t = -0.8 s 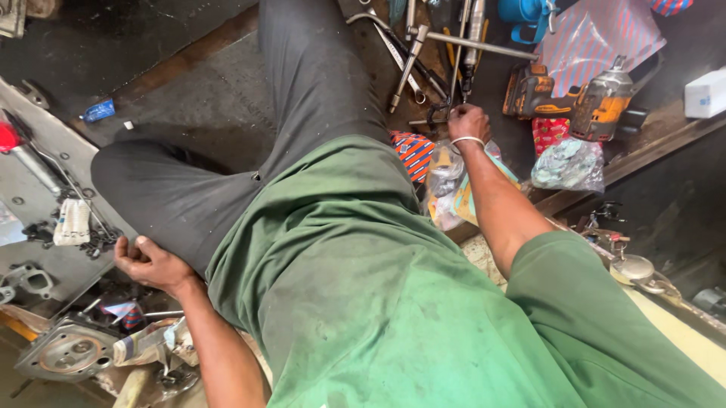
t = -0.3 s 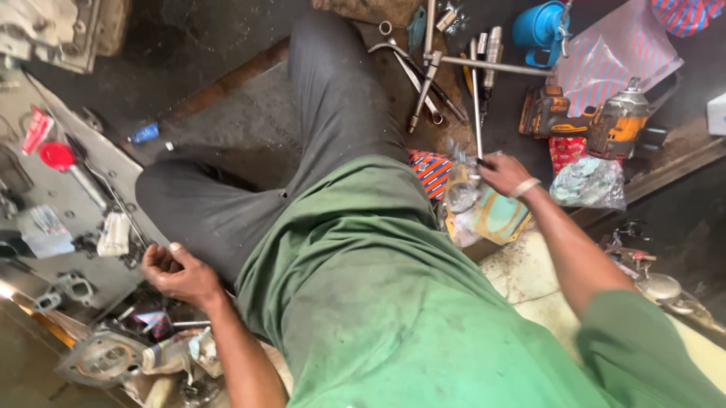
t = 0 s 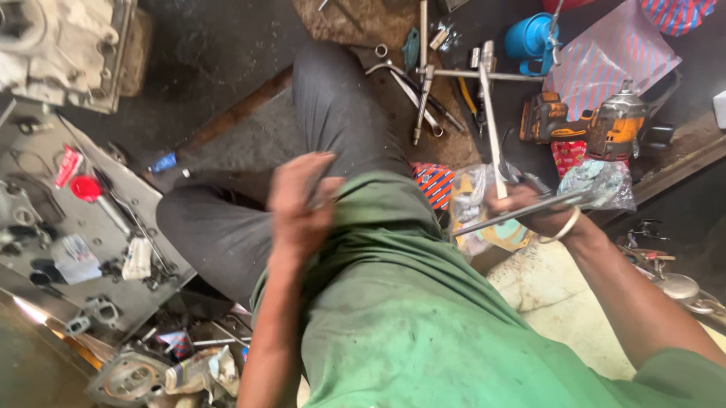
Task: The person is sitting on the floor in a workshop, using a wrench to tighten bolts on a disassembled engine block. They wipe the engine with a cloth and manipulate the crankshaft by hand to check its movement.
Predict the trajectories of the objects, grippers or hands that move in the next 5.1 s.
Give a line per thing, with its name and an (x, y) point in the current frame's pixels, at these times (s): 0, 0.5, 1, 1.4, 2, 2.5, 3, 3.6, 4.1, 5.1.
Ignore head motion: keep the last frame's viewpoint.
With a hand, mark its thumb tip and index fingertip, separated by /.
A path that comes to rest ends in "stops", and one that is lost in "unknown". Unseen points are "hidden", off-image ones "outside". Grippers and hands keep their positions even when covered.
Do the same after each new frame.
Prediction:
long silver T-handle socket wrench: (492, 127) (319, 172) (288, 151) (238, 86) outside outside outside outside outside outside
dark steel pipe: (524, 212) (437, 98) (448, 77) (459, 56) (480, 16) (453, 59) outside outside (452, 10) (349, 76)
left hand: (331, 179)/(325, 158) (370, 175)/(355, 169) (276, 171)/(275, 164) (243, 114)/(206, 112) (58, 19)/outside (15, 30)/outside outside (44, 59)/(21, 74) (89, 87)/(28, 88) (117, 69)/(68, 65)
right hand: (500, 207)/(502, 210) (446, 120)/(439, 127) outside outside (490, 18)/(474, 20) (487, 52)/(464, 21) outside outside (446, 37)/outside (357, 148)/(387, 25)

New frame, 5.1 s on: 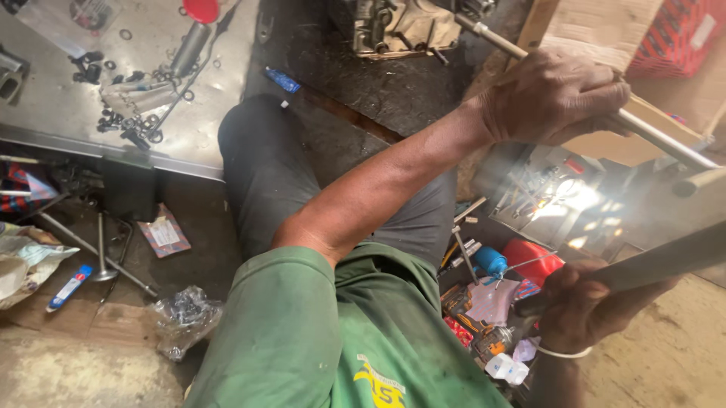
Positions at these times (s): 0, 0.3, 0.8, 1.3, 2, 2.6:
long silver T-handle socket wrench: (590, 95) (622, 81) (615, 63) (611, 58) (581, 90) (579, 94)
dark steel pipe: (635, 269) (629, 299) (635, 296) (637, 254) (633, 286) (618, 268)
left hand: (623, 141)/(619, 106) (657, 131)/(666, 95) (652, 104)/(662, 59) (655, 96)/(663, 59) (616, 131)/(612, 90) (615, 135)/(610, 97)
right hand: (600, 290)/(668, 279) (617, 313)/(661, 299) (659, 301)/(686, 288) (659, 257)/(695, 238) (632, 296)/(696, 294) (612, 285)/(677, 274)

